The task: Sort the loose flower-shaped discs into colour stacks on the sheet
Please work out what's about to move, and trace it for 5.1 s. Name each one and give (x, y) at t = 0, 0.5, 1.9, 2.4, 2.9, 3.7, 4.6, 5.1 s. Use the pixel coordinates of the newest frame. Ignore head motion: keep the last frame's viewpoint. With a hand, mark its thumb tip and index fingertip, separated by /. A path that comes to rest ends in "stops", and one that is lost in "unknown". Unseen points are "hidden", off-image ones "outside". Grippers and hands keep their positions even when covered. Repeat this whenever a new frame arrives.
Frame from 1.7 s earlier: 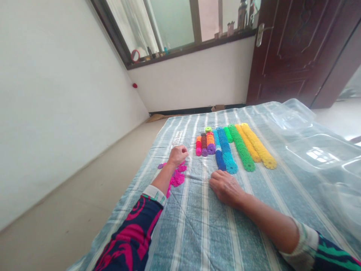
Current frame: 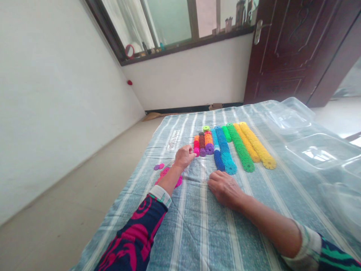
pink flower disc: hidden hidden hidden hidden hidden (179, 162) (192, 158) (197, 154)
left hand: (194, 155)/(194, 153) (195, 156)/(195, 156) (193, 157)/(194, 158) (195, 155)/(194, 156) (196, 156)/(195, 156) (178, 164)/(177, 164) (192, 155)/(193, 156) (196, 151)/(197, 152)

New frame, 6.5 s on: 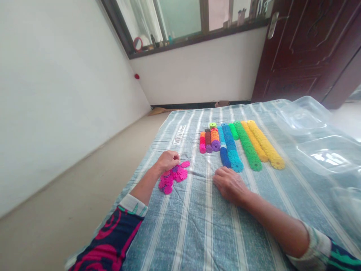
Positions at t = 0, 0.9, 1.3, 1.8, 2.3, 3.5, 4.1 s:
pink flower disc: hidden (191, 157) (202, 151) stops
left hand: (179, 162)/(178, 164) (189, 158)/(188, 159) (200, 151)/(200, 152) (201, 152)/(199, 152) (197, 150)/(196, 151) (167, 162)/(168, 160) (167, 158)/(165, 160)

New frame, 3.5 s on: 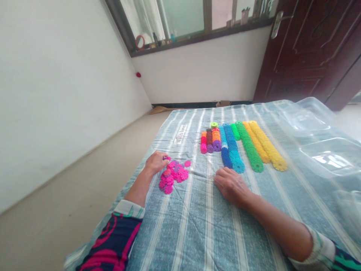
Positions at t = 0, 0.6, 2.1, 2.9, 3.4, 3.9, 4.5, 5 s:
pink flower disc: (169, 158) (168, 158) (204, 150) stops
purple flower disc: (165, 158) (165, 158) (165, 158) (165, 159) (165, 160) (169, 158) (211, 149) (211, 149)
left hand: (167, 161)/(168, 159) (167, 157)/(165, 159) (202, 151)/(200, 153) (166, 159)/(164, 162) (166, 163)/(164, 163) (169, 158)/(168, 159) (207, 151)/(210, 153) (208, 147)/(211, 148)

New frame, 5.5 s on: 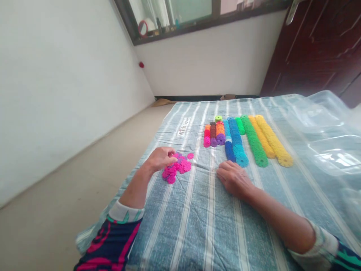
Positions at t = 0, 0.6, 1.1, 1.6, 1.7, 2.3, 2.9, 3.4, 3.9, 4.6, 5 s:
pink flower disc: hidden hidden hidden hidden hidden hidden (171, 145) (171, 145) (171, 143) (205, 162) (204, 162)
pile of pink and purple discs: (177, 166) (180, 167) (185, 151) (179, 152) (174, 153) stops
left hand: (176, 159)/(175, 158) (186, 179)/(183, 158) (192, 150)/(192, 145) (178, 145)/(180, 142) (176, 145)/(178, 142) (171, 141)/(172, 140) (173, 149)/(175, 144) (172, 147)/(173, 143) (173, 142)/(172, 139) (209, 158)/(208, 155) (205, 157)/(206, 155)
right hand: (219, 172)/(222, 180) (218, 173)/(222, 180) (218, 173)/(221, 180) (218, 173)/(220, 180) (218, 173)/(220, 180) (218, 173)/(220, 180) (218, 173)/(220, 180) (218, 173)/(221, 180) (218, 172)/(221, 180) (207, 168)/(206, 162) (204, 165)/(206, 163)

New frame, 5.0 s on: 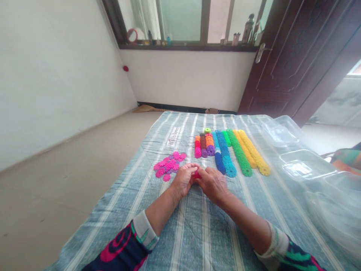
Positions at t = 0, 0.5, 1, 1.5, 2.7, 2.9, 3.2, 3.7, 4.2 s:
pink flower disc: (197, 174) (198, 172) (200, 172) (200, 176) (196, 171) (197, 161) (197, 157) (198, 158) hidden
left hand: (199, 169)/(199, 167) (201, 170)/(200, 169) (204, 170)/(202, 169) (204, 169)/(200, 166) (198, 166)/(196, 163) (183, 158)/(183, 156) (168, 154)/(170, 152) (164, 158)/(168, 156) (166, 159)/(169, 159)
right hand: (197, 178)/(198, 175) (200, 174)/(198, 177) (202, 173)/(201, 171) (203, 173)/(200, 175) (200, 172)/(199, 173) (200, 161)/(200, 162) (200, 157)/(200, 158) (201, 156)/(201, 155) (198, 161)/(199, 161)

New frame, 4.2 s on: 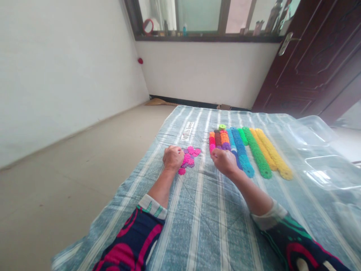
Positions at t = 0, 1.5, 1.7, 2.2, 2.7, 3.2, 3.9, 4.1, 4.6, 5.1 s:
purple flower disc: hidden (209, 157) (216, 152) (221, 152) stops
left hand: (180, 152)/(182, 152) (207, 159)/(205, 161) (202, 155)/(202, 158) (188, 149)/(189, 152) (184, 149)/(185, 151) (177, 149)/(178, 151) (186, 161)/(185, 159) (184, 158)/(183, 158) (182, 155)/(184, 153) (189, 159)/(189, 159)
right hand: (213, 156)/(213, 156) (208, 157)/(206, 159) (217, 152)/(214, 156) (223, 150)/(222, 155) (220, 153)/(221, 154) (219, 152)/(220, 155) (207, 159)/(209, 164) (202, 164)/(201, 163) (192, 171)/(195, 162) (196, 168)/(198, 164)

